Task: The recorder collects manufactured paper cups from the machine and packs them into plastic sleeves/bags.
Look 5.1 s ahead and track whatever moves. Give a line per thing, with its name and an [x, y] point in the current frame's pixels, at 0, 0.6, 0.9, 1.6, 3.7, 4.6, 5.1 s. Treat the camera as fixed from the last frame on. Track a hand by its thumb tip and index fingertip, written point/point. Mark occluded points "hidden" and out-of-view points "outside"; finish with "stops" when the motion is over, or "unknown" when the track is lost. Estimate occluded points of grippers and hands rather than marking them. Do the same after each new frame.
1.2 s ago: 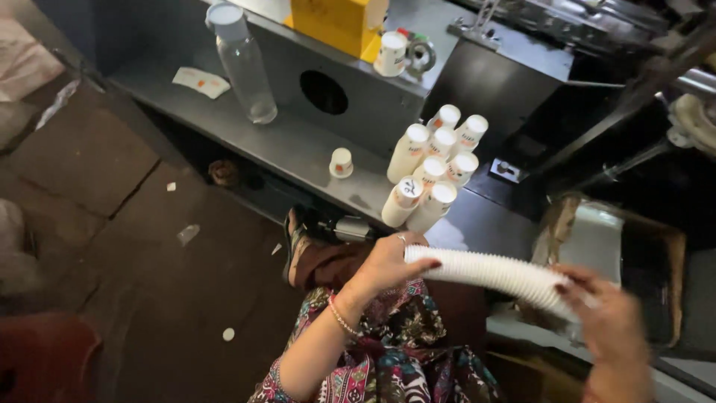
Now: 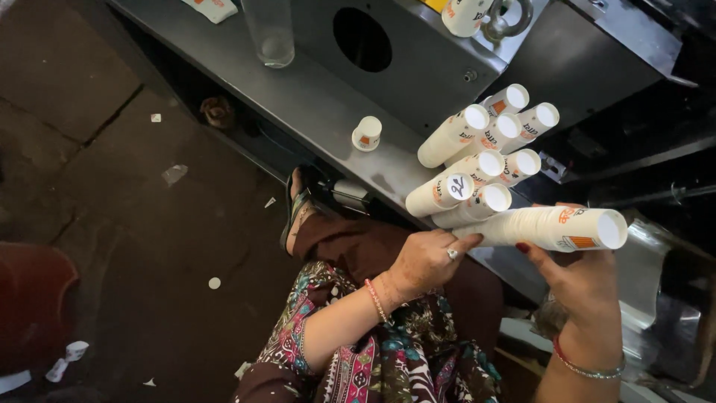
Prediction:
stack of white paper cups: [483, 231] [484, 235] [498, 234] [491, 235] [489, 224] [489, 224] [477, 234]
stack of white paper cups: [565, 228] [563, 238] [654, 265] [552, 189] stops
stack of white paper cups: hidden hidden hidden hidden hidden [603, 260] [554, 235]
left hand: [461, 248]/[476, 235] [474, 260]/[496, 251] [471, 262]/[489, 254] [477, 229]/[480, 220] [444, 259]/[483, 256] [467, 255]/[472, 253] [455, 260]/[486, 242]
right hand: [521, 246]/[551, 212] [518, 255]/[539, 228] [605, 284]/[662, 241] [472, 252]/[492, 230] outside [537, 261]/[561, 225] [504, 251]/[521, 220]

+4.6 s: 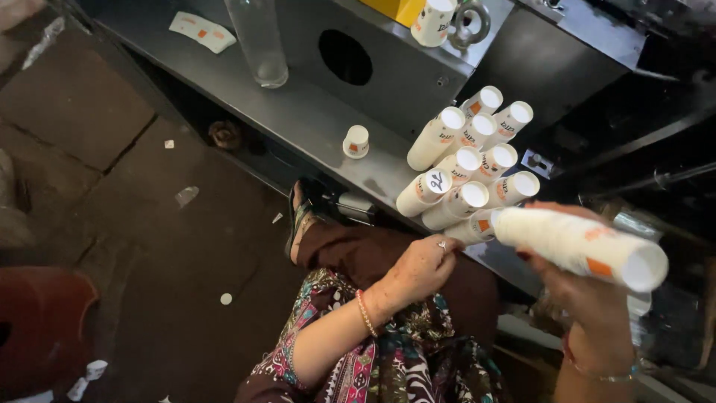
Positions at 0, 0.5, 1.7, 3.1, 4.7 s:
stack of white paper cups: [472, 228] [465, 232] [481, 237] [478, 221] [485, 213]
stack of white paper cups: [578, 246] [535, 226] [527, 191] stops
left hand: [456, 252]/[462, 249] [445, 257]/[471, 237] [379, 199]/[389, 201] [435, 261]/[429, 264] [438, 247]/[439, 246]
right hand: [517, 250]/[535, 215] [489, 245]/[503, 214] [463, 256]/[477, 236] [455, 239]/[473, 226] [712, 214]/outside

